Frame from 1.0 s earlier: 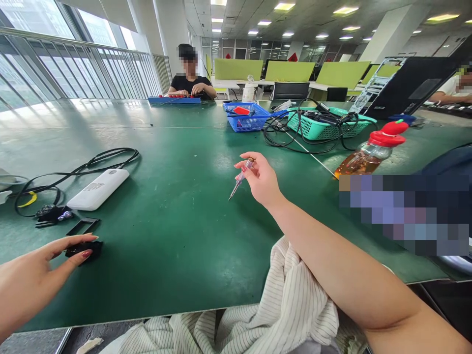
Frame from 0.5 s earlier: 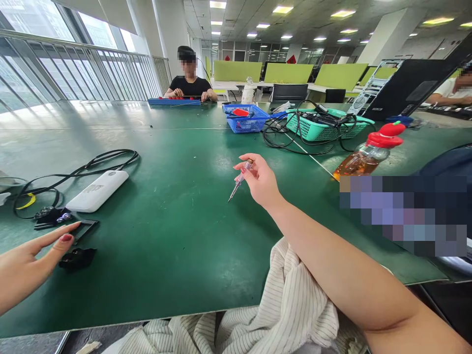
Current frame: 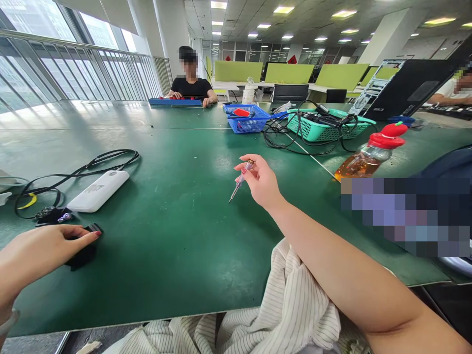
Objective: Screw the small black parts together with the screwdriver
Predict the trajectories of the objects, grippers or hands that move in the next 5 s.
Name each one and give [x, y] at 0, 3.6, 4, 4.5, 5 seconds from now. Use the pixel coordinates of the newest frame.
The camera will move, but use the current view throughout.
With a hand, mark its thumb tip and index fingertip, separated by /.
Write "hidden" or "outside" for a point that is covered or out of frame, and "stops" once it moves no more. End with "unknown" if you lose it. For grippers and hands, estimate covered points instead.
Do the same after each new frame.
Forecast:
black plastic mount clip: [81, 257] [122, 241] [223, 200] [218, 200] [219, 200]
black rectangular plastic frame: [90, 232] [117, 241] [170, 219] [217, 199] [217, 199]
left hand: [98, 230]/[85, 239] [118, 243]/[126, 231] [222, 203]/[227, 194] [222, 206]/[221, 189] [225, 207]/[221, 196]
right hand: [239, 168]/[240, 161] [239, 168]/[239, 161] [236, 176]/[230, 167] [235, 176]/[234, 161] [237, 171]/[241, 161]

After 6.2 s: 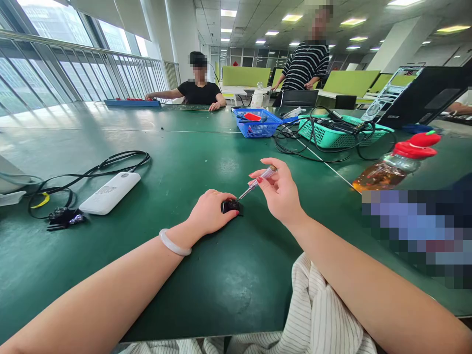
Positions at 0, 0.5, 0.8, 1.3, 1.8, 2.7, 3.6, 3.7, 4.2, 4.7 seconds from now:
right hand: [256, 177]/[260, 164] [257, 176]/[261, 163] [255, 177]/[257, 163] [257, 171]/[260, 160] [260, 170]/[266, 166] [256, 173]/[260, 161] [258, 169]/[265, 165] [258, 169]/[264, 164] [260, 170]/[263, 166] [264, 177]/[266, 172]

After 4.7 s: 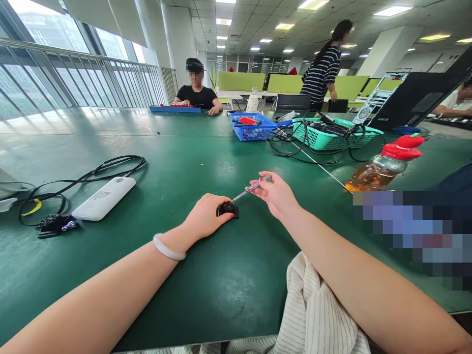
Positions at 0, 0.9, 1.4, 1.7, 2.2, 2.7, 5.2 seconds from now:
clear-handled screwdriver: [251, 188] [253, 188] [251, 192] [253, 188] [258, 181] [252, 186] [244, 192]
left hand: [232, 214]/[233, 207] [233, 213]/[234, 207] [232, 213]/[233, 205] [231, 212]/[230, 200] [229, 213]/[230, 195] [229, 214]/[231, 194] outside
right hand: [258, 180]/[260, 175] [253, 174]/[259, 174] [249, 180]/[258, 183] [257, 174]/[265, 179] [261, 168]/[269, 166] [250, 178]/[252, 170] [243, 186]/[242, 179]

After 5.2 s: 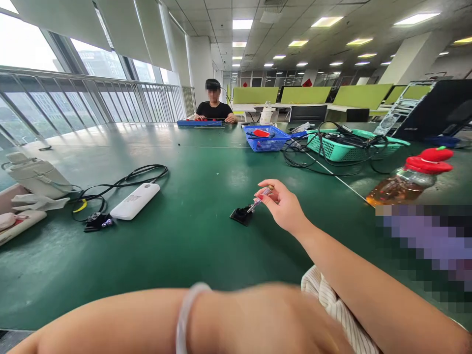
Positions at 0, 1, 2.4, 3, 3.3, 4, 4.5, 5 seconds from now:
clear-handled screwdriver: [259, 200] [261, 197] [258, 205] [254, 208] [259, 201] [260, 200] [271, 192] [267, 193]
left hand: outside [242, 223]/[247, 212] [241, 225]/[246, 211] [242, 226]/[246, 213] [242, 224]/[246, 212] [240, 216]/[246, 204] [228, 211]/[233, 204] [245, 221]/[246, 210]
right hand: [258, 194]/[258, 187] [259, 191]/[259, 183] [255, 204]/[248, 196] [247, 212]/[250, 207] [262, 192]/[260, 185] [256, 196]/[256, 194] [271, 182]/[271, 180] [266, 184]/[266, 182]

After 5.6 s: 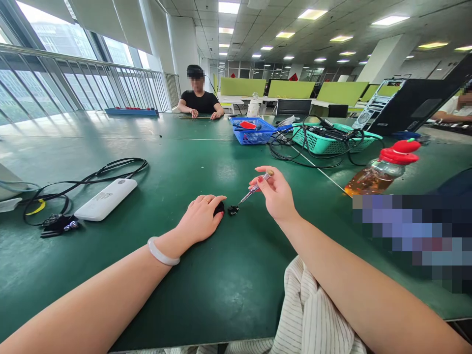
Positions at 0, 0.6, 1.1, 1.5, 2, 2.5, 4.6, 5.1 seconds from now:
clear-handled screwdriver: [255, 188] [254, 195] [256, 192] [254, 194] [252, 198] stops
black plastic mount clip: [220, 207] [229, 217] [233, 224] [189, 258] [76, 265] [76, 265] [76, 265] [104, 249]
left hand: [221, 212]/[225, 198] [237, 226]/[237, 210] [242, 228]/[242, 222] [196, 254]/[202, 247] unknown
right hand: [256, 175]/[255, 171] [257, 179]/[255, 176] [260, 175]/[260, 173] [258, 176]/[256, 175] [254, 181]/[252, 178] [251, 183]/[250, 180] [248, 186]/[248, 182] [248, 186]/[248, 182]

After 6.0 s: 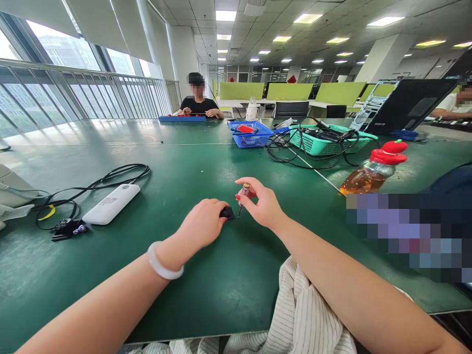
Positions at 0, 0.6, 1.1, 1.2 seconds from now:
left hand: [223, 217]/[228, 214] [227, 221]/[233, 202] [230, 222]/[235, 204] [230, 222]/[235, 210]

